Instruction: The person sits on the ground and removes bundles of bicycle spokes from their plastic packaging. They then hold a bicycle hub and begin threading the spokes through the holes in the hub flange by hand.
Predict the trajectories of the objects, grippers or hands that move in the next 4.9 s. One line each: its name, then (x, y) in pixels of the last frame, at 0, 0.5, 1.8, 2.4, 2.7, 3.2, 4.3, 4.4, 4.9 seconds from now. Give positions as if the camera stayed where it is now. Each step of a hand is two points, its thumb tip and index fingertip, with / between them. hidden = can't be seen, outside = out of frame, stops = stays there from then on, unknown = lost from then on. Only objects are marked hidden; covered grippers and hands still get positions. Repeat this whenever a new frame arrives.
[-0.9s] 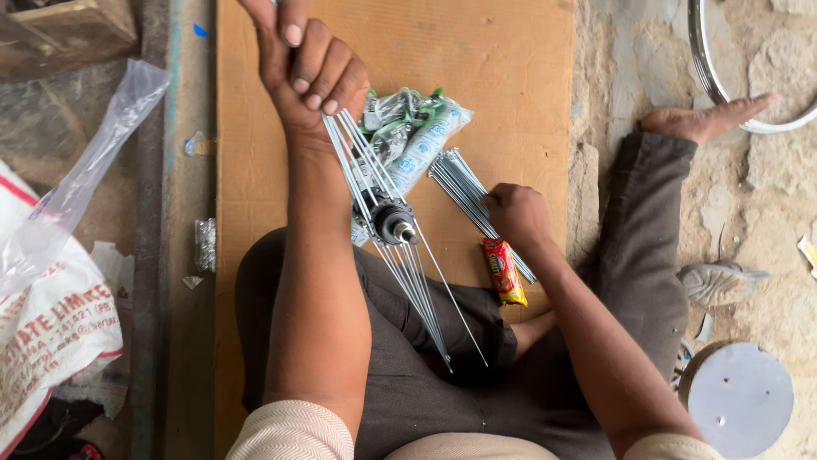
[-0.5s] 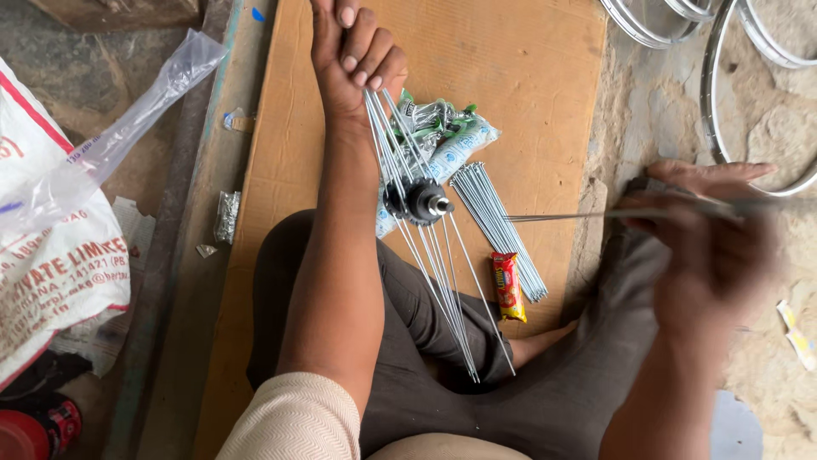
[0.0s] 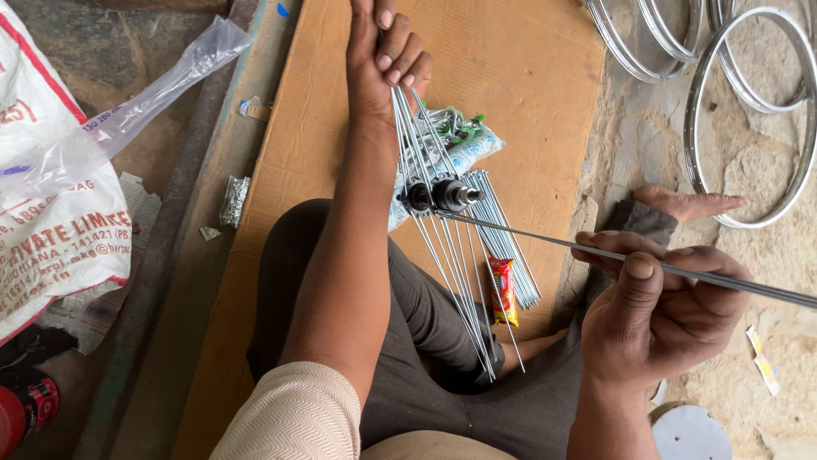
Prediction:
black bicycle hub with threaded spokes: (438, 195) (446, 192) (446, 204) (448, 205) (448, 208) (448, 208) (450, 209) stops
small bunch of steel spokes: (638, 261) (641, 301) (686, 254) (684, 224) (684, 220) (693, 230) (695, 238) (696, 240) (695, 264)
left hand: outside/(381, 26) outside/(389, 25) (353, 4)/(388, 33) (358, 3)/(393, 30) (362, 2)/(399, 35) outside/(399, 32) outside/(404, 33) (369, 0)/(404, 33) (374, 2)/(411, 38)
right hand: (647, 257)/(668, 267) (629, 281)/(680, 290) (640, 243)/(691, 243) (656, 217)/(683, 217) (657, 205)/(684, 216) (667, 214)/(691, 225) (665, 225)/(692, 235) (667, 232)/(698, 240) (655, 248)/(685, 258)

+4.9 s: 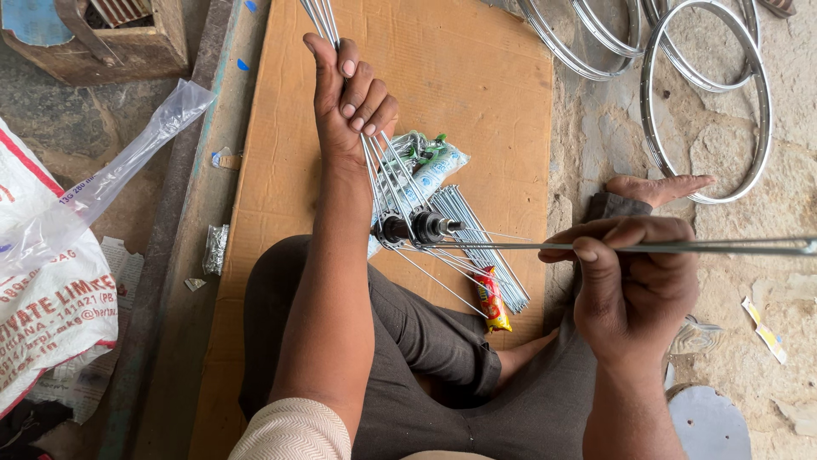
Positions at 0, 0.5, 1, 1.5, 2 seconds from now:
black bicycle hub with threaded spokes: (415, 227) (417, 228) (430, 236) (462, 275) (426, 201)
small bunch of steel spokes: (623, 247) (579, 260) (489, 251) hidden hidden
left hand: (306, 47)/(346, 75) (303, 54)/(337, 78) (313, 49)/(350, 79) (380, 33)/(423, 90) (303, 32)/(345, 46)
right hand: (587, 238)/(615, 243) (534, 251)/(557, 245) (499, 290)/(506, 234) (467, 230)/(444, 252) (435, 335)/(430, 333)

